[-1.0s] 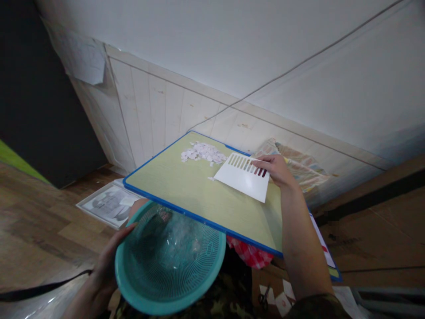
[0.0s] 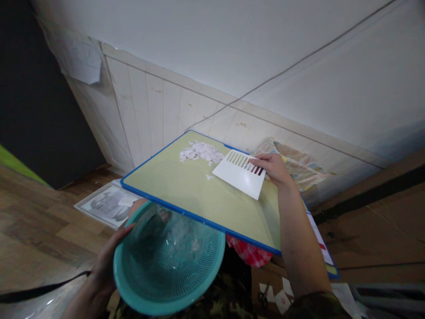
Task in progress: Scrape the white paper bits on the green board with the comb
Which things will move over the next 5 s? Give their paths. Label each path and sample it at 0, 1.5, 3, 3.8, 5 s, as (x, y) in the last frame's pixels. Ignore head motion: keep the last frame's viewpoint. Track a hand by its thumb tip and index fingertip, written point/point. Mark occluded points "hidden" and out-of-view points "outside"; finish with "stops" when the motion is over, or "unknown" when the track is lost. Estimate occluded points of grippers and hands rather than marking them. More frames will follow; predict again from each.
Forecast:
white plastic comb: (240, 174) (266, 180) (231, 169) (246, 174) (250, 175)
single white paper scrap: (209, 177) hidden (205, 171) (219, 174) (222, 174)
right hand: (251, 162)/(250, 164) (274, 169)/(275, 169) (240, 159)/(239, 161) (252, 163)/(251, 166) (257, 164)/(256, 166)

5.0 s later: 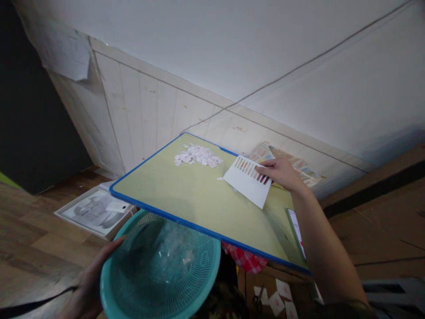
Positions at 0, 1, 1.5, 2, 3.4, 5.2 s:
white plastic comb: (248, 181) (256, 193) (265, 189) (258, 185) (278, 197) (279, 205)
single white paper scrap: (220, 179) (223, 196) (228, 193) (228, 193) (243, 204) (243, 203)
right hand: (255, 170)/(253, 171) (262, 180)/(258, 181) (275, 178)/(270, 176) (267, 175)/(264, 175) (290, 187)/(285, 187) (290, 194)/(285, 195)

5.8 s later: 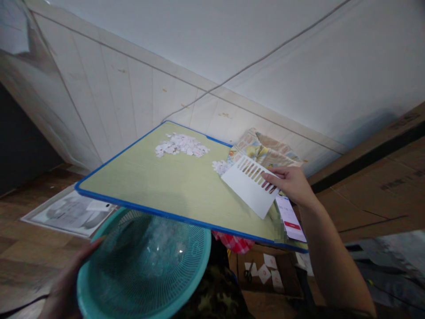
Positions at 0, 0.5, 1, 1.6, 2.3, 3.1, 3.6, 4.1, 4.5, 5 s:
white plastic comb: (251, 184) (229, 189) (211, 165) (206, 173) (202, 178) (202, 185) (203, 186) (196, 199) stops
right hand: (263, 175)/(261, 175) (239, 181)/(241, 184) (220, 158)/(223, 159) (218, 164)/(217, 165) (213, 167)/(211, 166) (214, 173)/(210, 170) (214, 175)/(211, 173) (208, 186)/(206, 186) (209, 189)/(208, 186) (211, 183)/(210, 183)

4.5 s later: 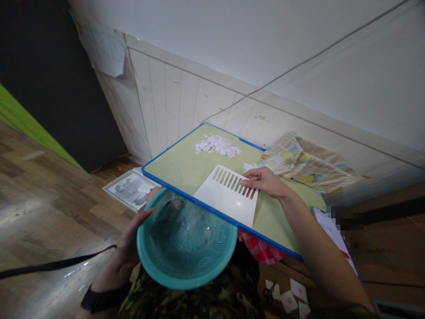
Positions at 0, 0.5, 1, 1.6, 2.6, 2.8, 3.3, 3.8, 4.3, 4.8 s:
white plastic comb: (228, 194) (229, 192) (262, 159) (256, 161) (253, 159) (254, 159) (258, 162) (257, 160) (253, 163) (245, 158)
right hand: (241, 185)/(239, 184) (244, 181)/(242, 181) (273, 147)/(272, 151) (268, 148)/(266, 151) (264, 147)/(262, 151) (265, 146)/(263, 149) (268, 149)/(266, 153) (269, 146)/(266, 149) (264, 153)/(263, 155) (254, 150)/(252, 149)

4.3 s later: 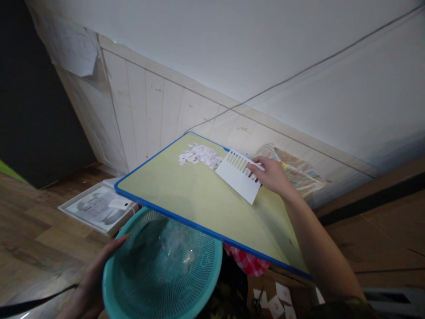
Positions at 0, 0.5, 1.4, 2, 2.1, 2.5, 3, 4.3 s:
white plastic comb: (239, 175) (231, 170) (235, 170) (233, 169) (231, 168) (233, 170) (236, 177) (222, 168)
right hand: (249, 166)/(248, 167) (240, 163)/(237, 162) (245, 162)/(242, 161) (240, 161)/(238, 160) (239, 161)/(237, 159) (242, 165)/(240, 163) (248, 171)/(246, 170) (232, 161)/(233, 162)

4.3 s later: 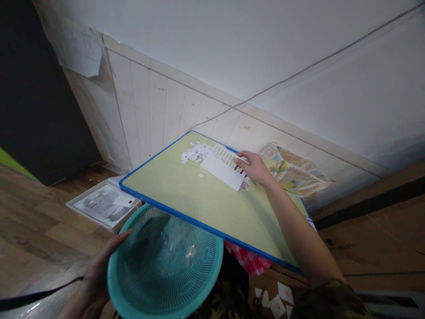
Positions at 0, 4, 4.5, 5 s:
white plastic comb: (224, 167) (225, 199) (230, 201) (232, 200)
single white paper scrap: (201, 175) (193, 200) (188, 211) (188, 211)
right hand: (235, 159)/(235, 161) (237, 189)/(237, 188) (245, 187)/(242, 185) (246, 185)/(243, 186)

